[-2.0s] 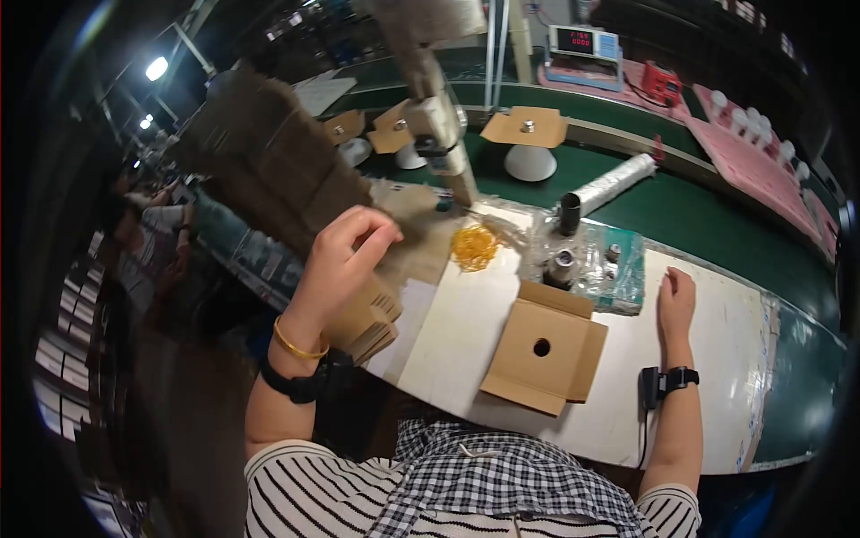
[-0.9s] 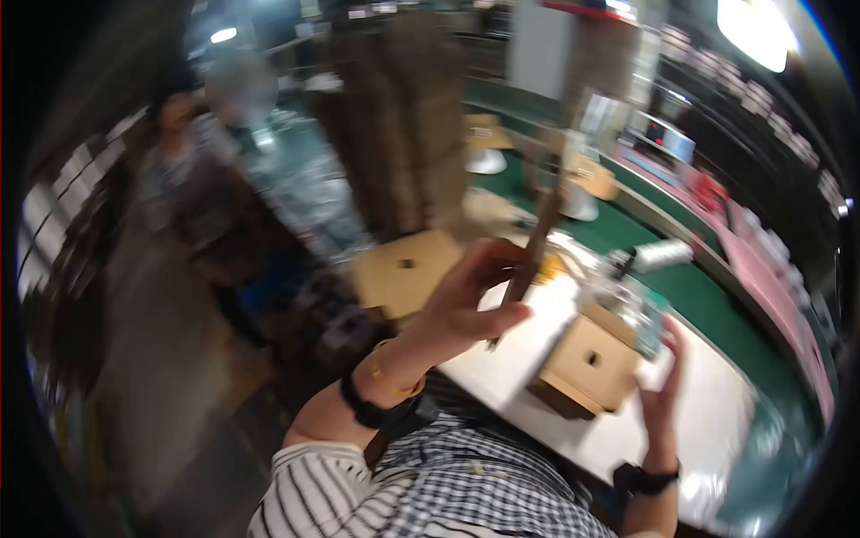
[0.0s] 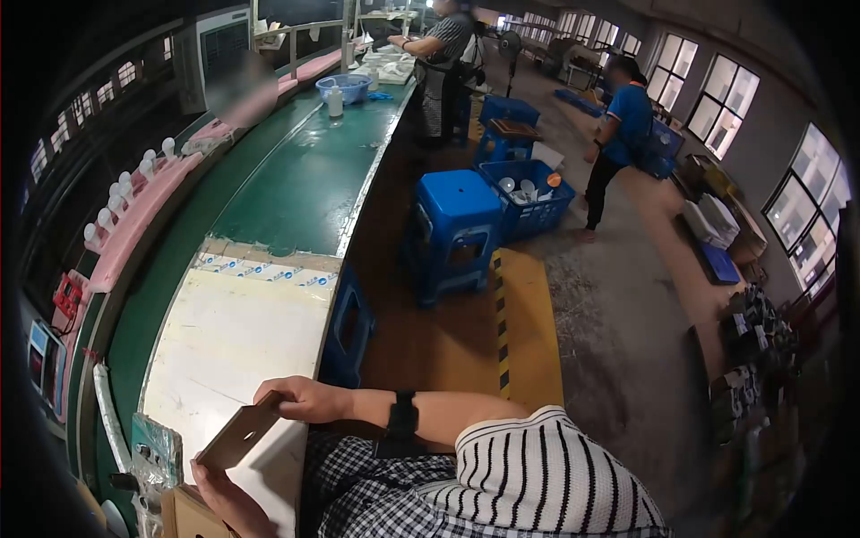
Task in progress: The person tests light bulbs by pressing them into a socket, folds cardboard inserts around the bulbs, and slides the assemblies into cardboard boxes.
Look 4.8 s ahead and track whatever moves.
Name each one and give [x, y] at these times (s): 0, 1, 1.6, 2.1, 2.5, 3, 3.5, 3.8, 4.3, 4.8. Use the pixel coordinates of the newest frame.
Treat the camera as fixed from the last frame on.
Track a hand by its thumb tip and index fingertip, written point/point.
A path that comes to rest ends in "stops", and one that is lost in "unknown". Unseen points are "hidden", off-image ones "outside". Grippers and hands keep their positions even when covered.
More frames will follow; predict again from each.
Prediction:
bunch of cardboard inserts: [242, 434] [211, 470] [198, 532] outside outside [278, 535] [203, 535] outside [182, 533] outside
left hand: [198, 467]/[203, 449] [231, 509]/[214, 495] [201, 533]/[192, 519] outside/[228, 536] outside/[251, 514] [280, 535]/[256, 513] outside/[179, 536] outside outside [175, 530]/[163, 510]
right hand: [280, 411]/[258, 405] [208, 445]/[205, 434] outside/[195, 512] outside/[223, 523] outside/[247, 537] [283, 523]/[251, 535] [212, 532]/[179, 496] outside outside/[169, 526] [227, 439]/[206, 416]

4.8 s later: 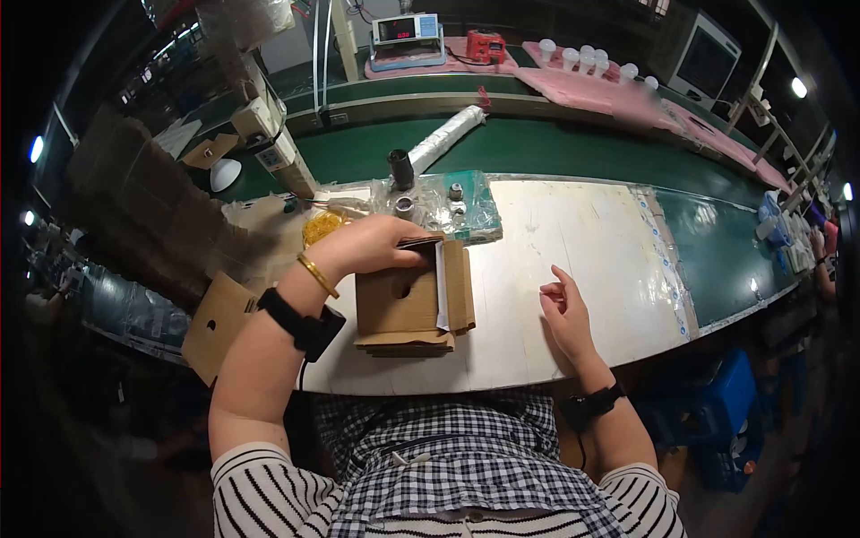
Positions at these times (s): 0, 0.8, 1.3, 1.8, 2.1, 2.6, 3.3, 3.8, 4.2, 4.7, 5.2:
bunch of cardboard inserts: [215, 325] [222, 321] [221, 318] [225, 291] [548, 314] [606, 343] [624, 333] [593, 332] [534, 347] [470, 425] [484, 411]
left hand: [416, 260]/[428, 240] [240, 353]/[217, 330] [237, 349]/[214, 325] [253, 352]/[225, 298] [536, 338]/[523, 285] [563, 301]/[571, 312] [565, 350]/[567, 319] [555, 388]/[563, 350] [517, 382]/[517, 356] [482, 391]/[484, 331] [469, 448]/[495, 380]
right hand: [543, 300]/[552, 270] [544, 305]/[543, 283] [544, 306]/[542, 285] [536, 312]/[548, 271] [538, 370]/[561, 327] [608, 364]/[604, 345] [642, 343]/[635, 316] [628, 297]/[610, 295] [520, 380]/[529, 337] [491, 438]/[462, 389] [517, 424]/[477, 392]

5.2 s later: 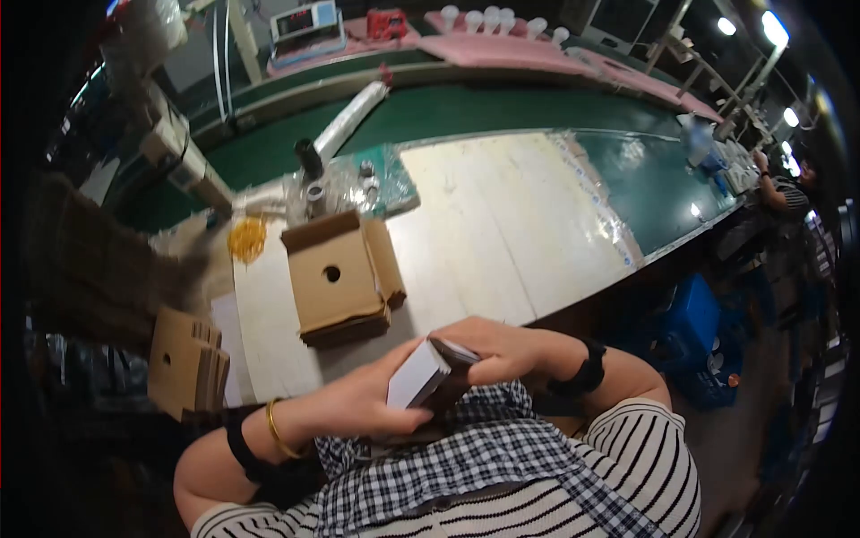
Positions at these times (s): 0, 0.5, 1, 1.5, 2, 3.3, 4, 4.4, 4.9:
bunch of cardboard inserts: [433, 379] [417, 390] [429, 368] [415, 310] [426, 306] [320, 269] [330, 263] stops
bunch of cardboard inserts: [177, 359] [177, 359] [177, 359] [177, 359] [177, 359] [177, 359] [177, 359] [171, 349] [164, 335]
left hand: [426, 419]/[436, 345] [432, 398]/[419, 327] [426, 389]/[424, 304] [410, 361]/[390, 288] [404, 310]/[393, 282] [322, 228]/[318, 223] [171, 325]/[166, 322] [199, 381]/[172, 359] [192, 376]/[162, 348]
right hand: [467, 385]/[420, 361] [462, 383]/[419, 357] [462, 359]/[417, 337] [429, 299]/[424, 280] [429, 313]/[416, 288] [468, 281]/[462, 265] stops

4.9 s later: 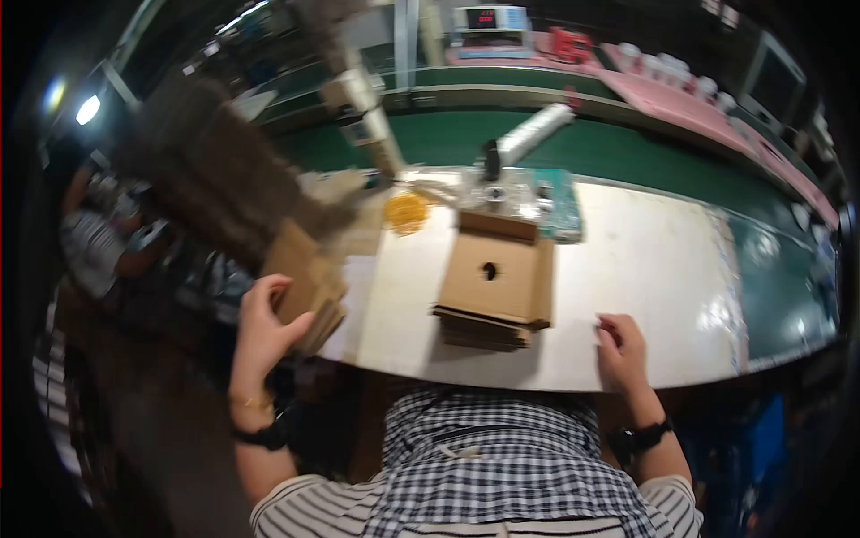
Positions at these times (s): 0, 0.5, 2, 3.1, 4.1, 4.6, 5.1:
bunch of cardboard inserts: [298, 273] [661, 321] [660, 340] [566, 410] [574, 350] [590, 317] [539, 415]
left hand: [307, 319]/[286, 281] [645, 324]/[634, 290] [627, 340]/[625, 316] [566, 427]/[590, 396] [566, 313]/[567, 272] [579, 328]/[568, 283] [539, 406]/[545, 371]
right hand: [604, 333]/[602, 318] [647, 374]/[662, 347] [688, 412]/[670, 327] [586, 434]/[572, 399] [603, 388]/[585, 324] [591, 345]/[588, 314] [559, 431]/[542, 413]

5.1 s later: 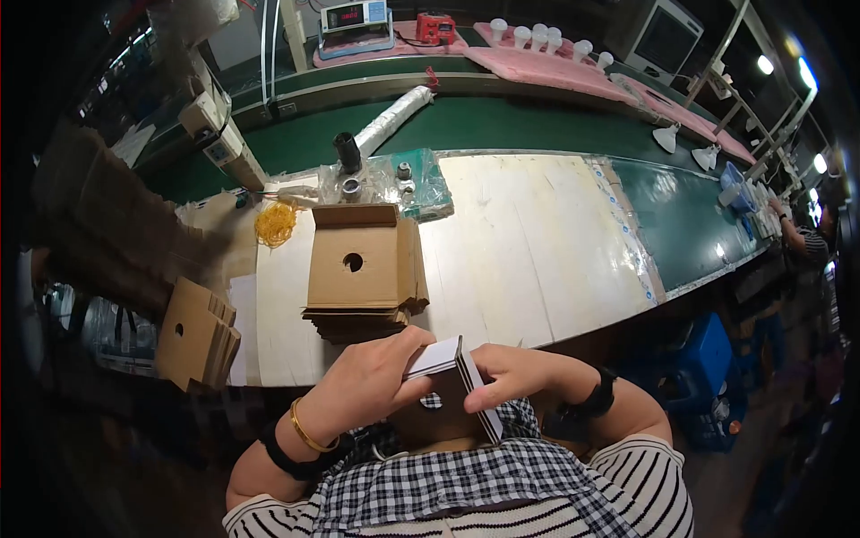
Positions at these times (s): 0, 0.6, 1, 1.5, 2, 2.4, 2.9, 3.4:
bunch of cardboard inserts: [443, 393] [357, 297] [355, 261] [364, 261] [364, 261] [364, 261] [382, 275] [365, 255]
bunch of cardboard inserts: [189, 331] [189, 331] [189, 331] [189, 331] [181, 320] [393, 249] [330, 227] [179, 329]
stack of folded cardboard inserts: [357, 330] [357, 330] [357, 330] [357, 330] [357, 330] [382, 332] [410, 335] [419, 330]
left hand: [431, 384]/[426, 348] [360, 259]/[368, 231] [363, 228]/[360, 210] [199, 327]/[183, 309] [206, 350]/[181, 327] [392, 359]/[340, 235] [327, 312]/[286, 229] [203, 353]/[173, 327]
right hand: [459, 405]/[444, 390] [503, 295]/[467, 276] [511, 282]/[497, 275] [517, 281]/[502, 276] [519, 277]/[503, 275] [483, 360]/[499, 280] [438, 351]/[427, 295] [471, 244]/[458, 230]

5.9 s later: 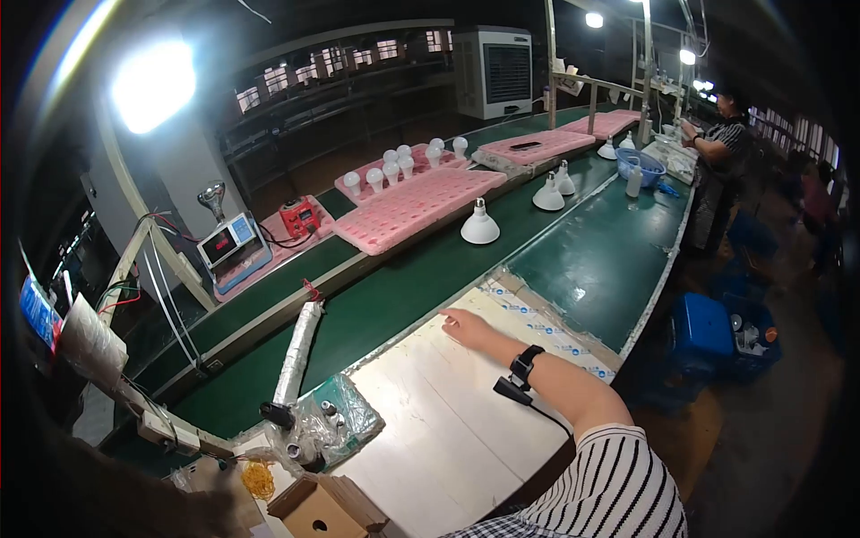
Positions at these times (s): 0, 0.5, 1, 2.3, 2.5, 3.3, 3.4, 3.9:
single cardboard insert: hidden hidden hidden [301, 527] [302, 525] [236, 504] [215, 481] [311, 403]
white reflector light bulb: [480, 225] [480, 225] [441, 229] [233, 451] [237, 444] [245, 431] [225, 448] [335, 384]

